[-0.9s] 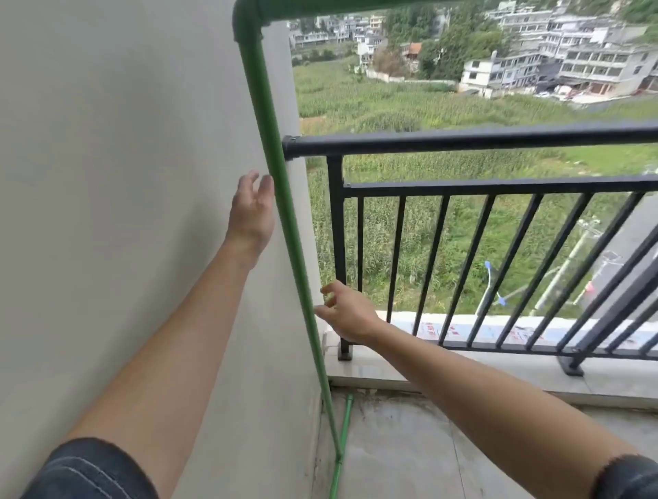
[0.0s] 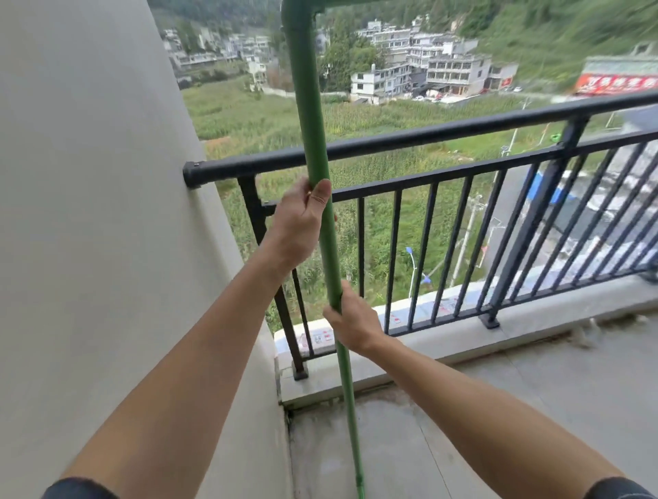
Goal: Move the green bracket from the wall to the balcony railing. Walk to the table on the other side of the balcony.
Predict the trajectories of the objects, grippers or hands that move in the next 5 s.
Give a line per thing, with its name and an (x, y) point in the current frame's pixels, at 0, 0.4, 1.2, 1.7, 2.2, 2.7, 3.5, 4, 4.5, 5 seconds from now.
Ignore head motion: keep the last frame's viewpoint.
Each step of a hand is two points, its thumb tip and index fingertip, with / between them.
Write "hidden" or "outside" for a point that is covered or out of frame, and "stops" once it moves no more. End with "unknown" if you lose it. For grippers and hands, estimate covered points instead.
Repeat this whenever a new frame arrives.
green pipe rack: (329, 252) (482, 253) outside outside outside outside outside outside stops
left hand: (330, 178)/(335, 196) (533, 174)/(529, 183) outside outside outside outside outside outside outside outside
right hand: (325, 305)/(330, 299) (458, 303)/(464, 299) outside outside outside outside outside outside outside outside

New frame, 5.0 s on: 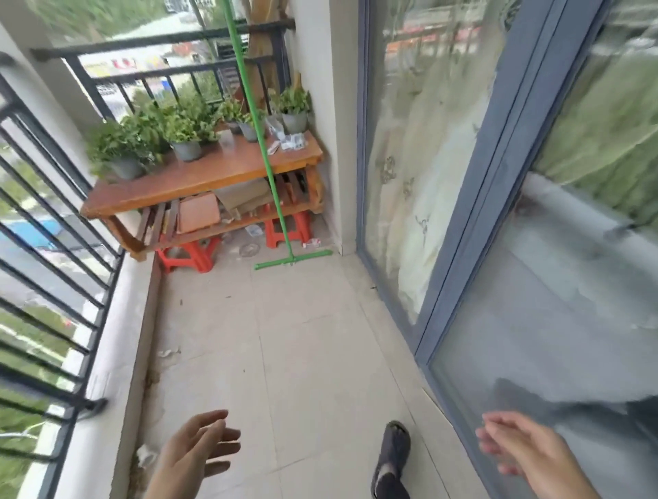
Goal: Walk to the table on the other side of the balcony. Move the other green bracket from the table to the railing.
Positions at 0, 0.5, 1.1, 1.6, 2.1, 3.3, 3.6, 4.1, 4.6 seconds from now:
green pipe rack: (258, 134) (258, 134) (258, 134) (258, 134) (225, 138) (113, 157) (82, 166) (53, 182) (75, 181)
left hand: (225, 425)/(235, 419) (247, 269)/(253, 268) (236, 155)/(241, 157) (226, 94)/(229, 94) (237, 33)/(238, 38) (94, 36)/(96, 46) (65, 46)/(64, 51) (30, 55)/(29, 58) (56, 69)/(54, 74)
right hand: (486, 429)/(481, 426) (401, 222)/(399, 222) (341, 153)/(339, 152) (297, 114)/(296, 115) (254, 105)/(251, 106) (129, 115)/(133, 118) (103, 123)/(105, 124) (75, 131)/(77, 132) (99, 134)/(98, 136)

